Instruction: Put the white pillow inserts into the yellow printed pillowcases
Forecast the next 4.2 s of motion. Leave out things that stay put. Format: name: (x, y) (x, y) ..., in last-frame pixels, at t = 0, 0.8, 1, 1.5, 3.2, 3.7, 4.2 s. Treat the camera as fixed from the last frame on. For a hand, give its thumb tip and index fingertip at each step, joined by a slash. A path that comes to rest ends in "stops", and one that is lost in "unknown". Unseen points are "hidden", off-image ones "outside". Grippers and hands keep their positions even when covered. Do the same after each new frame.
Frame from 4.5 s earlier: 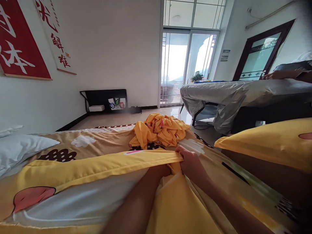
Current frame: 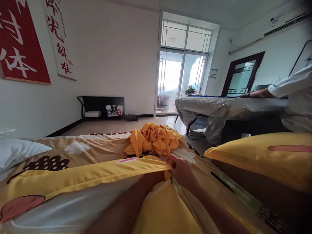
yellow printed pillowcase: (107, 173) (101, 173) (99, 173) (103, 183) (124, 154) (116, 158) (112, 178)
white pillow insert: hidden hidden (86, 201) (66, 213) (115, 201) (113, 188) (112, 220)
right hand: (169, 168)/(166, 165) (154, 161)/(156, 164) (158, 150)/(158, 152) (169, 137)/(168, 138) (184, 210)/(160, 175) unknown

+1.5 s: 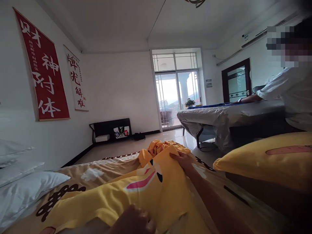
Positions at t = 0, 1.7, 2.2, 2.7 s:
yellow printed pillowcase: (119, 201) (134, 172) (128, 177) (127, 192)
white pillow insert: (95, 227) (130, 210) (128, 204) (130, 226)
right hand: (170, 154)/(170, 155) (181, 213)/(164, 189) unknown

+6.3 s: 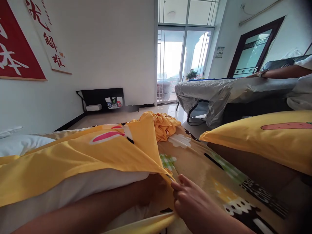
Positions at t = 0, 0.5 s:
left hand: (164, 199)/(169, 190) (157, 192)/(170, 187)

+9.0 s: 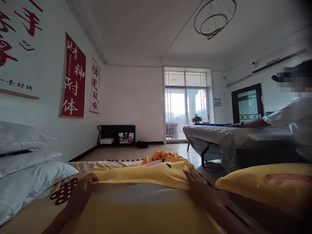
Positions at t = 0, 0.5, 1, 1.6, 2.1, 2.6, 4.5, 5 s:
yellow printed pillowcase: (139, 208) (141, 209) (142, 217) (141, 218) (142, 212) (143, 226) (149, 204) (148, 214)
white pillow insert: (139, 193) (144, 194) (142, 197) (148, 197) (149, 197) (117, 197) (136, 193) (133, 195)
left hand: (97, 177)/(97, 180) (109, 190)/(114, 189) (146, 203)/(141, 212) (146, 191)/(146, 192) (149, 178)/(152, 180) (146, 207)/(148, 211) (186, 194)/(187, 193) unknown
right hand: (194, 183)/(184, 171) (186, 195)/(179, 194) (159, 204)/(161, 211) (158, 205)/(162, 213) (157, 212)/(162, 216) (164, 208)/(162, 211) (193, 193)/(190, 197) (188, 202)/(185, 206)

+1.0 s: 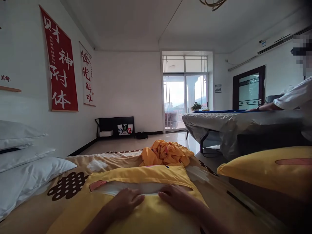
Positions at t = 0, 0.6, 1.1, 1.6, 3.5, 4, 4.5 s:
yellow printed pillowcase: (141, 208) (141, 208) (142, 202) (143, 216) (149, 194) (149, 203) (145, 205)
white pillow insert: (141, 189) (147, 187) (149, 187) (114, 190) (135, 185) (132, 187) (130, 188)
left hand: (144, 196)/(140, 205) (145, 183)/(145, 184) (148, 170)/(151, 171) (145, 200)/(147, 203) (188, 183)/(188, 181) unknown
right hand: (159, 196)/(162, 202) (158, 197)/(163, 203) (157, 203)/(163, 206) (164, 200)/(163, 201) (195, 182)/(192, 186) (190, 191)/(187, 195) (192, 191)/(187, 190)

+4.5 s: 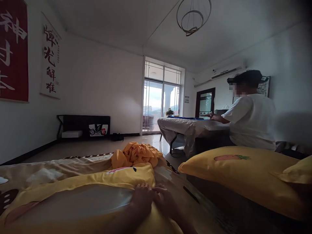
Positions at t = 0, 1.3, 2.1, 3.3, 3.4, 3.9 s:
yellow printed pillowcase: (102, 218) (92, 230) (96, 221) (97, 217) (100, 215) (105, 213)
white pillow insert: (85, 201) (81, 207) (87, 197) (86, 198) (87, 199) (67, 202)
left hand: (148, 198)/(150, 194) (147, 209)/(150, 205) (153, 189)/(154, 189) unknown
right hand: (153, 193)/(149, 192) (153, 198)/(152, 201) (156, 188)/(155, 191) (158, 186)/(156, 190) (158, 186)/(156, 191) (158, 188)/(156, 194)

